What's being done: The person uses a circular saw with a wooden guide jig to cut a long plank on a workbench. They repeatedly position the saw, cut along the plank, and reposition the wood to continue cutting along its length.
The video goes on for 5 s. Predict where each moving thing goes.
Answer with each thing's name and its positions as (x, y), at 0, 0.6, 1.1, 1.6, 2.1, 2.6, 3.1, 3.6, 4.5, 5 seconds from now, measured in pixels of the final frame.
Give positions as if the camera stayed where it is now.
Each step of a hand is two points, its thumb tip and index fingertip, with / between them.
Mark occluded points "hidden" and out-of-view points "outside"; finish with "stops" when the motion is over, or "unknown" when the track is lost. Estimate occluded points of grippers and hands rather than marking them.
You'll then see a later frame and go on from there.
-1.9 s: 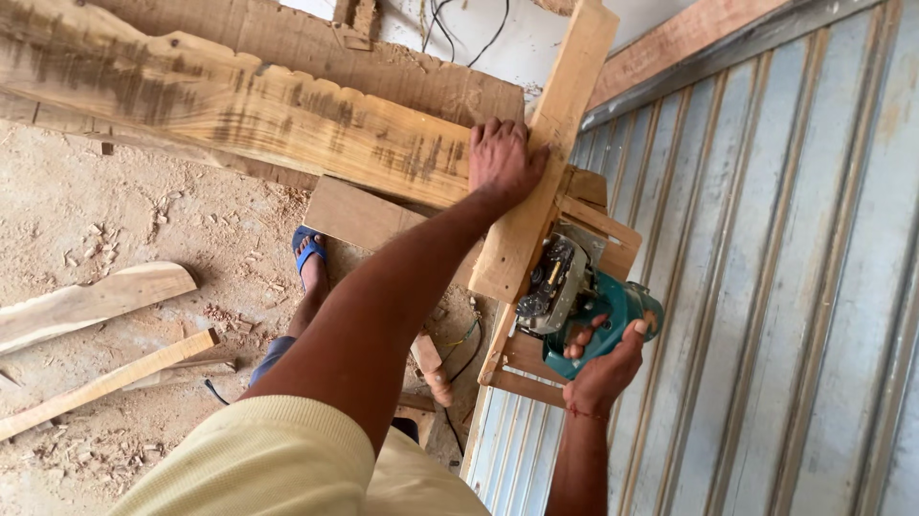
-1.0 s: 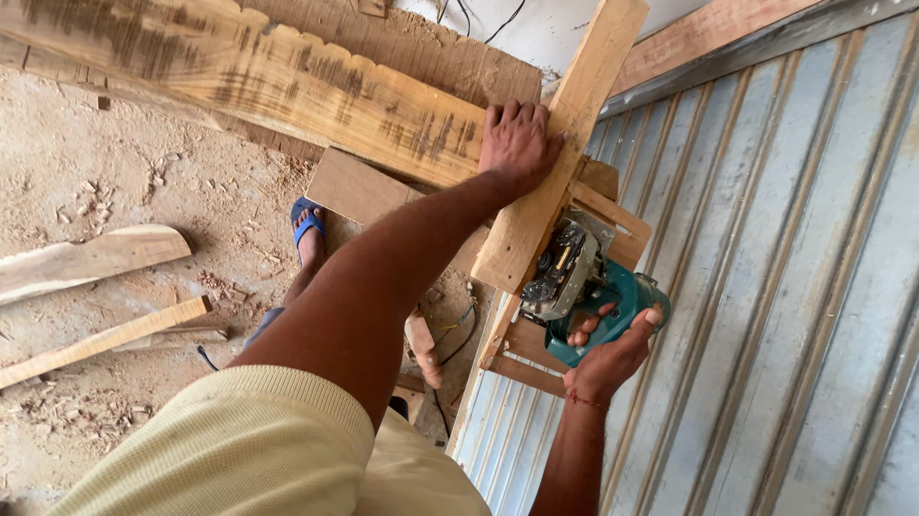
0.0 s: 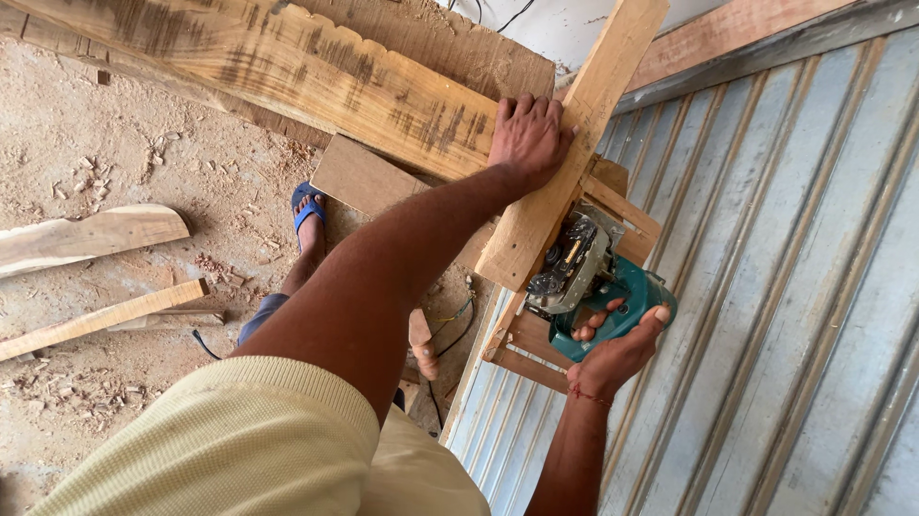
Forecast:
teal circular saw with wooden base: (584, 287) (588, 279) (588, 279) (580, 291) (583, 289) (589, 280) (593, 276) (596, 269) (602, 261) (606, 261)
right hand: (671, 314)/(615, 307) (677, 304)/(621, 298) (673, 305)/(617, 300) (665, 322)/(610, 315) (670, 319)/(613, 313) (675, 308)/(619, 303) (679, 299)/(624, 296) (683, 294)/(627, 289) (690, 285)/(632, 281) (696, 283)/(637, 280)

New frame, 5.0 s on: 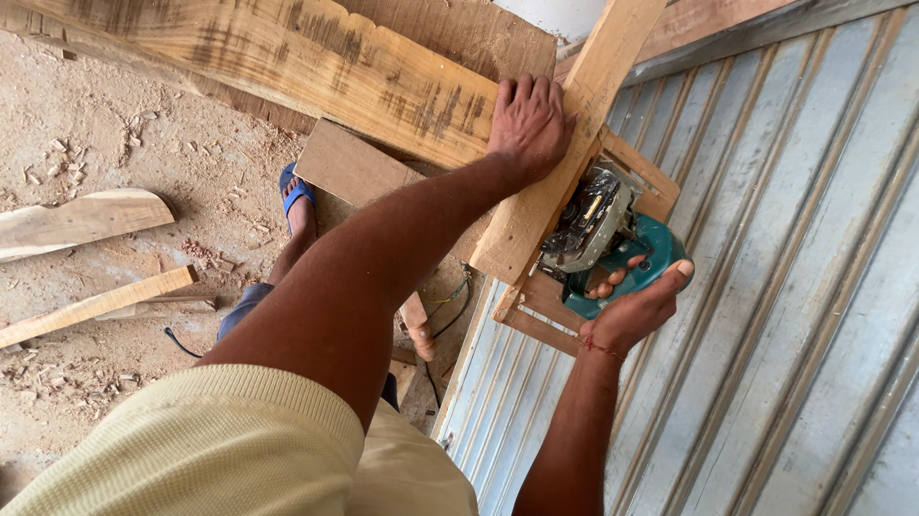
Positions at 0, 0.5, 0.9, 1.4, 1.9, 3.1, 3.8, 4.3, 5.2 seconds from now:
teal circular saw with wooden base: (603, 245) (604, 242) (607, 239) (610, 233) (612, 226) (619, 210) (630, 194) (636, 184) (739, 190)
right hand: (696, 268)/(635, 265) (697, 267)/(636, 262) (698, 263)/(638, 259) (701, 258)/(640, 254) (704, 251)/(644, 249) (713, 231)/(652, 233) (724, 210)/(663, 214) (731, 196)/(672, 205) (881, 197)/(791, 188)

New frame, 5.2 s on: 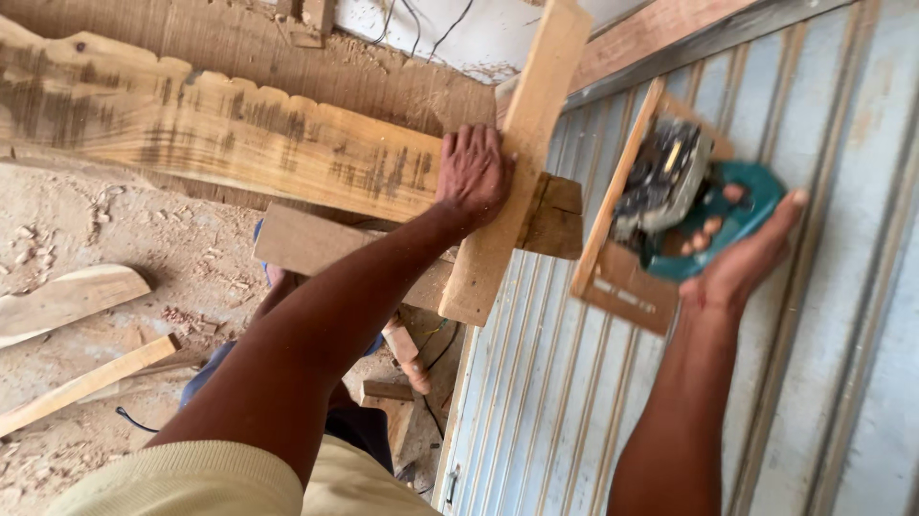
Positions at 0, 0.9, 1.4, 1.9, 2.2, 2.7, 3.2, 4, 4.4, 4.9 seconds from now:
teal circular saw with wooden base: (681, 205) (459, 13) outside stops
wooden T-square guide: (517, 165) outside outside outside stops
long dark-streaked wooden plank: (237, 132) (237, 132) (237, 132) (96, 155) (93, 138) (170, 138) (153, 131) (137, 121) (137, 111) (208, 122)
small wooden offcut: (557, 216) hidden hidden (474, 257) (459, 249) (528, 228) (475, 281) (481, 290) hidden hidden
left hand: (514, 154)/(496, 143) outside outside unknown
right hand: (807, 199)/(729, 196) outside outside/(441, 10) (506, 226)/(498, 232) (488, 219)/(483, 243) (554, 194)/(533, 218) (499, 256)/(459, 266) (505, 287)/(491, 297) (542, 221)/(527, 205) (521, 164)/(504, 152)

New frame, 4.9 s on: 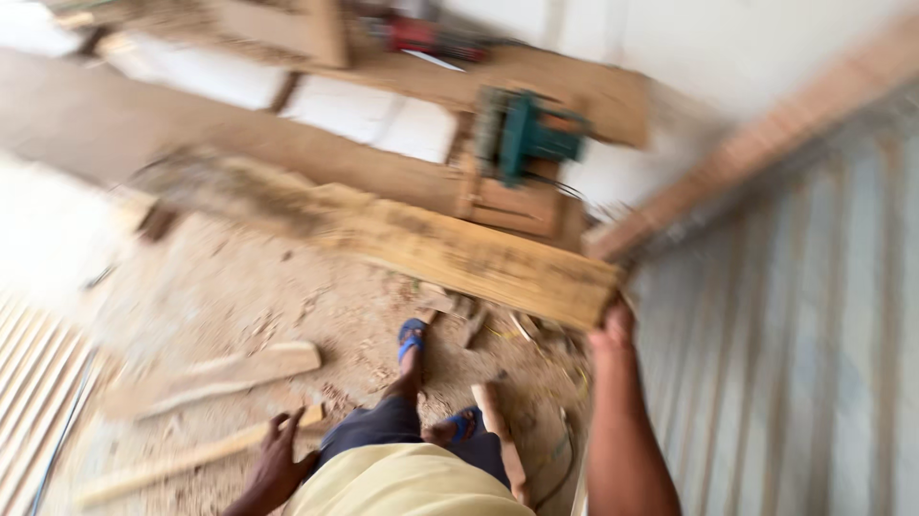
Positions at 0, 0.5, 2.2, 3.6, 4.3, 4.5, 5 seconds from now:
long dark-streaked wooden plank: (381, 232) (381, 232) (397, 278) (381, 236) stops
left hand: (324, 448)/(305, 396) (299, 376)/(285, 371) (491, 312)/(481, 308) (352, 404)/(338, 355) (334, 358)/(323, 343) (346, 332)/(338, 322) (345, 286)/(344, 288)
right hand: (610, 268)/(595, 259) (613, 258)/(609, 275) (653, 366)/(657, 370) (632, 400)/(635, 395) (548, 347)/(558, 357) (544, 201)/(570, 188) (523, 115)/(528, 138)

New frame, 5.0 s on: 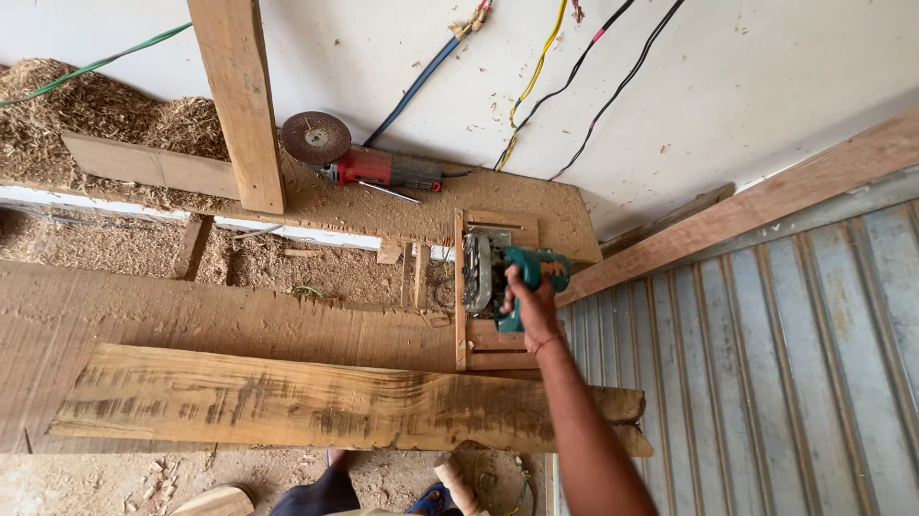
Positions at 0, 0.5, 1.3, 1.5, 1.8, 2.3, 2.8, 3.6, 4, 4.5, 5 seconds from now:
teal circular saw with wooden base: (508, 284) (660, 355) outside outside outside outside outside (656, 515) outside outside (668, 514)
long dark-streaked wooden plank: (352, 406) (349, 405) (395, 397) (393, 394) (385, 393) (383, 393) (386, 397) (387, 396) (390, 400) (394, 389) (392, 388)
left hand: (323, 457)/(314, 453) (386, 476)/(376, 447) (488, 448)/(515, 369) (529, 401)/(519, 362) (531, 375)/(518, 364) (535, 373)/(534, 366) (550, 378)/(540, 377) (549, 378)/(540, 376) (552, 382)/(544, 378) (542, 368)/(537, 367) (548, 371)/(539, 372)
right hand: (510, 267)/(507, 279) (731, 344)/(703, 342) outside outside outside outside outside outside outside outside outside

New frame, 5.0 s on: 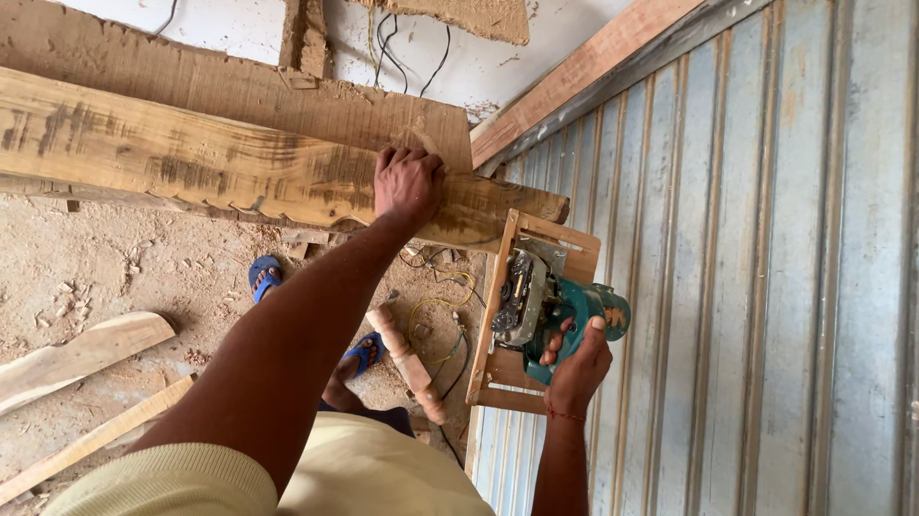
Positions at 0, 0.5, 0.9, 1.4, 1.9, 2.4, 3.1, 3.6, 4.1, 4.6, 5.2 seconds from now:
teal circular saw with wooden base: (547, 311) (547, 306) (546, 297) (545, 291) (545, 285) (546, 281) (545, 272) (546, 267) stops
right hand: (602, 317)/(565, 325) (602, 313)/(567, 323) (603, 304)/(567, 314) (604, 295)/(568, 305) (606, 289)/(569, 300) (607, 286)/(570, 296) (609, 277)/(573, 289) (611, 271)/(574, 285) (611, 270)/(575, 283) (611, 268)/(576, 280) (615, 263)/(577, 276)

